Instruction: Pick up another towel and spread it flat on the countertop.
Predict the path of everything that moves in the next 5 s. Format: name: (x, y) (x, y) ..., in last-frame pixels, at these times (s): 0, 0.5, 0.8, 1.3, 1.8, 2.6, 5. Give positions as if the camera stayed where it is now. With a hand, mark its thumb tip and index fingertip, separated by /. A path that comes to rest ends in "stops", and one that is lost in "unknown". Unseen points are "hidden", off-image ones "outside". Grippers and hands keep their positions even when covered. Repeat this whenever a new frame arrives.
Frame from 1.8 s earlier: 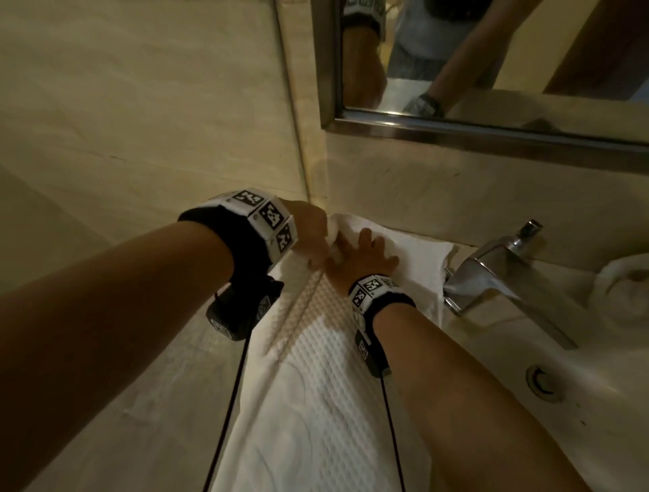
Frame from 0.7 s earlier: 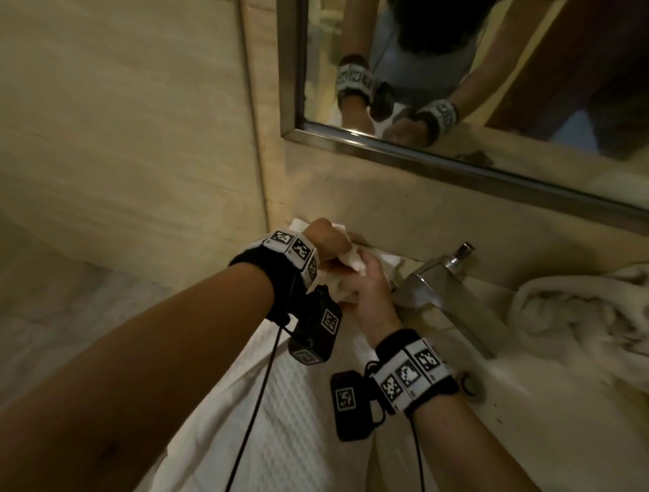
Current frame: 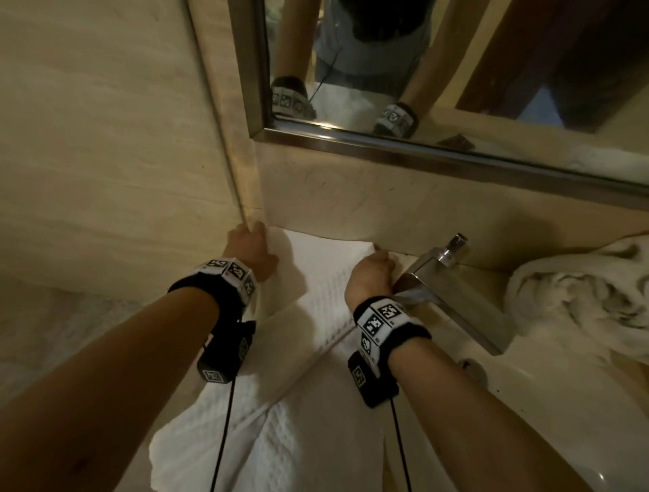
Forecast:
white textured towel: (299, 375) (298, 382) (296, 380) (298, 389) (294, 396) (294, 401) outside
left hand: (276, 257)/(260, 232) (283, 257)/(263, 255) (261, 256)/(256, 255) (268, 272)/(257, 261) (255, 258)/(251, 249) (311, 286)/(311, 280) (292, 483)/outside
right hand: (357, 264)/(374, 257) (360, 274)/(374, 258) (353, 282)/(358, 279) (368, 276)/(365, 261) (364, 274)/(365, 261) (351, 261)/(354, 242) (291, 421)/(299, 410)

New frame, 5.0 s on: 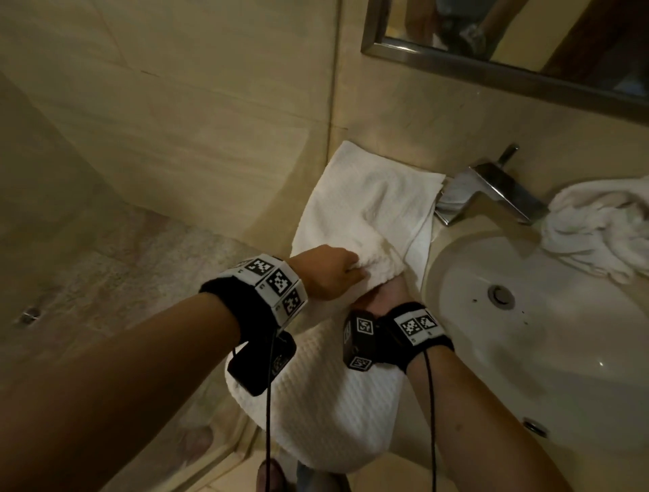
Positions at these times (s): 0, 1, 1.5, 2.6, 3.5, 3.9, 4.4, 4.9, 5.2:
white textured towel: (340, 304) (341, 313) (330, 318) (314, 369) (328, 357) (326, 348) (326, 352) (330, 338) (324, 349)
left hand: (367, 267)/(343, 278) (287, 316)/(281, 277) (266, 331)/(266, 310) (272, 473)/(258, 479) (260, 378)/(244, 380) (231, 376)/(236, 377) (241, 383)/(230, 378) (238, 440)/(242, 412) (246, 487)/(241, 436)
right hand: (359, 261)/(361, 266) (405, 297)/(401, 302) (317, 343)/(364, 321) (303, 412)/(314, 394) (389, 430)/(394, 430) (382, 440)/(380, 448) (391, 447)/(393, 467) (339, 482)/(349, 469) outside

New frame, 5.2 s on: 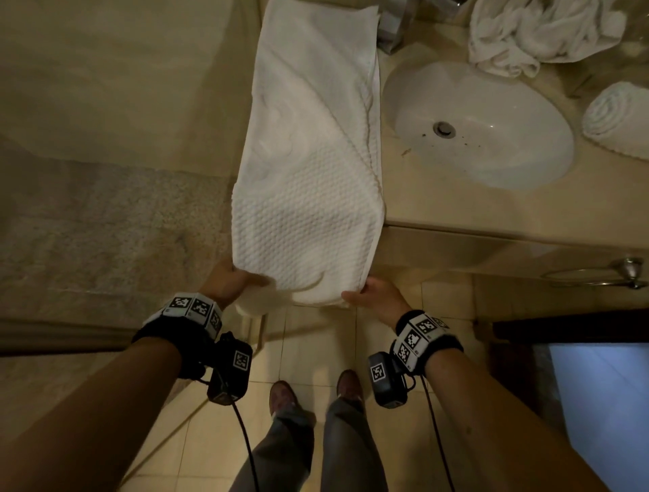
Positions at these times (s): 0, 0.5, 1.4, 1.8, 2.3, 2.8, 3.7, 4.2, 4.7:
white textured towel: (309, 162) (310, 183) (320, 144) (328, 132) (327, 126) (326, 131) (317, 127) (318, 119) (318, 118)
left hand: (273, 280)/(256, 261) (283, 296)/(272, 281) (262, 136)/(256, 124) (320, 104)/(303, 83) (325, 85)/(303, 67) (321, 76)/(302, 58) (290, 3)/outside outside outside
right hand: (341, 293)/(344, 285) (342, 319)/(346, 318) (390, 142)/(383, 144) (359, 90)/(367, 96) (365, 68)/(368, 75) (360, 46)/(364, 71) (356, 18)/outside (365, 6)/(372, 8) (363, 17)/(367, 17)

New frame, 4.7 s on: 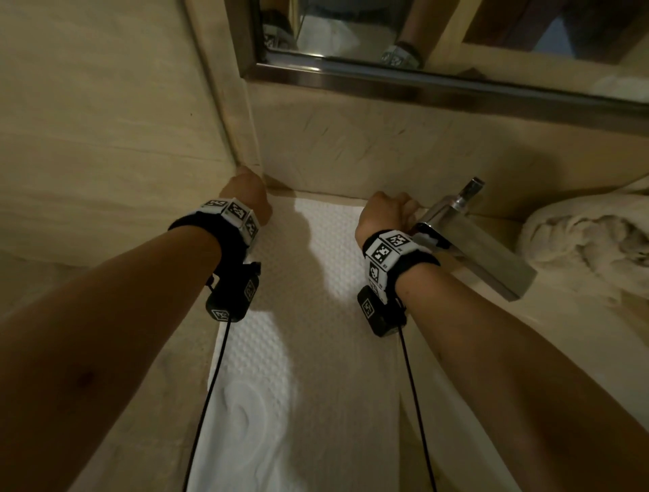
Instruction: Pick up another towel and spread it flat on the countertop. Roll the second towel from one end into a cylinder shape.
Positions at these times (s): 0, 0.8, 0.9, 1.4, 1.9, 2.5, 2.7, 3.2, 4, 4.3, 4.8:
white textured towel: (309, 360) (311, 374) (303, 383) (301, 450) outside outside outside outside outside outside outside
left hand: (261, 200)/(241, 174) (274, 208)/(252, 179) (282, 231)/(252, 194) (256, 474)/(238, 421) outside outside outside outside outside outside outside
right hand: (374, 217)/(380, 208) (354, 224)/(370, 209) (353, 246)/(366, 229) outside/(328, 461) outside outside outside outside outside outside outside

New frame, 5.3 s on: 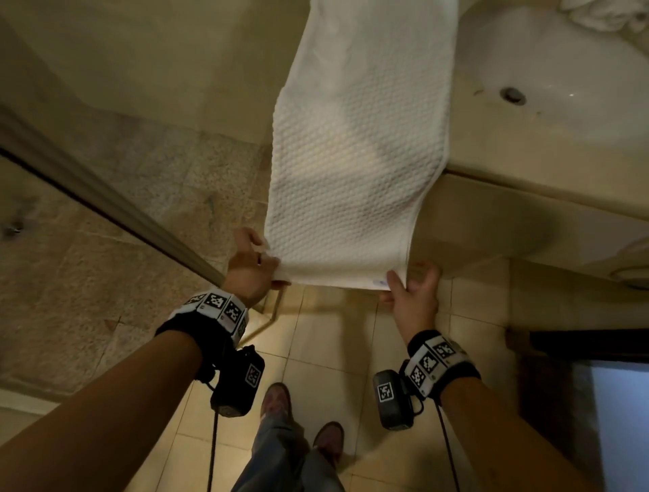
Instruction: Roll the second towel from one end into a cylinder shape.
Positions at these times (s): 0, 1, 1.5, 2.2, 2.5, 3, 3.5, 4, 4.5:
white textured towel: (360, 132) (366, 89) (379, 62) (385, 61) (383, 58) (386, 49) (392, 35) (395, 18) (395, 21)
left hand: (273, 256)/(262, 240) (268, 233)/(253, 233) (266, 228)/(285, 205) (290, 177)/(276, 167) (276, 182)/(286, 172) (291, 125)/(274, 152) (292, 124)/(299, 115) (303, 101)/(294, 108) (347, 105)/(275, 56)
right hand: (391, 273)/(411, 262) (415, 254)/(439, 271) (431, 257)/(419, 235) (426, 211)/(424, 201) (437, 239)/(414, 206) (430, 172)/(423, 187) (438, 187)/(435, 158) (448, 126)/(445, 144) (448, 94)/(459, 140)

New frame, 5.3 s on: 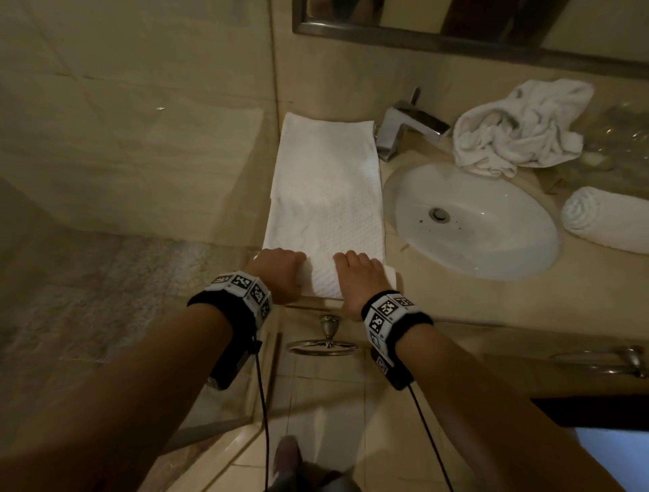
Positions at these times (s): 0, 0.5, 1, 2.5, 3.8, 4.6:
white textured towel: (324, 218) (326, 208) (330, 195) stops
left hand: (298, 286)/(301, 259) (294, 266)/(302, 250) (307, 271)/(313, 225) (318, 254)/(316, 220) (309, 229)/(304, 198) (325, 213)/(311, 199)
right hand: (347, 301)/(336, 255) (338, 298)/(331, 246) (337, 253)/(333, 231) (347, 246)/(344, 212) (347, 238)/(339, 198) (347, 237)/(343, 199)

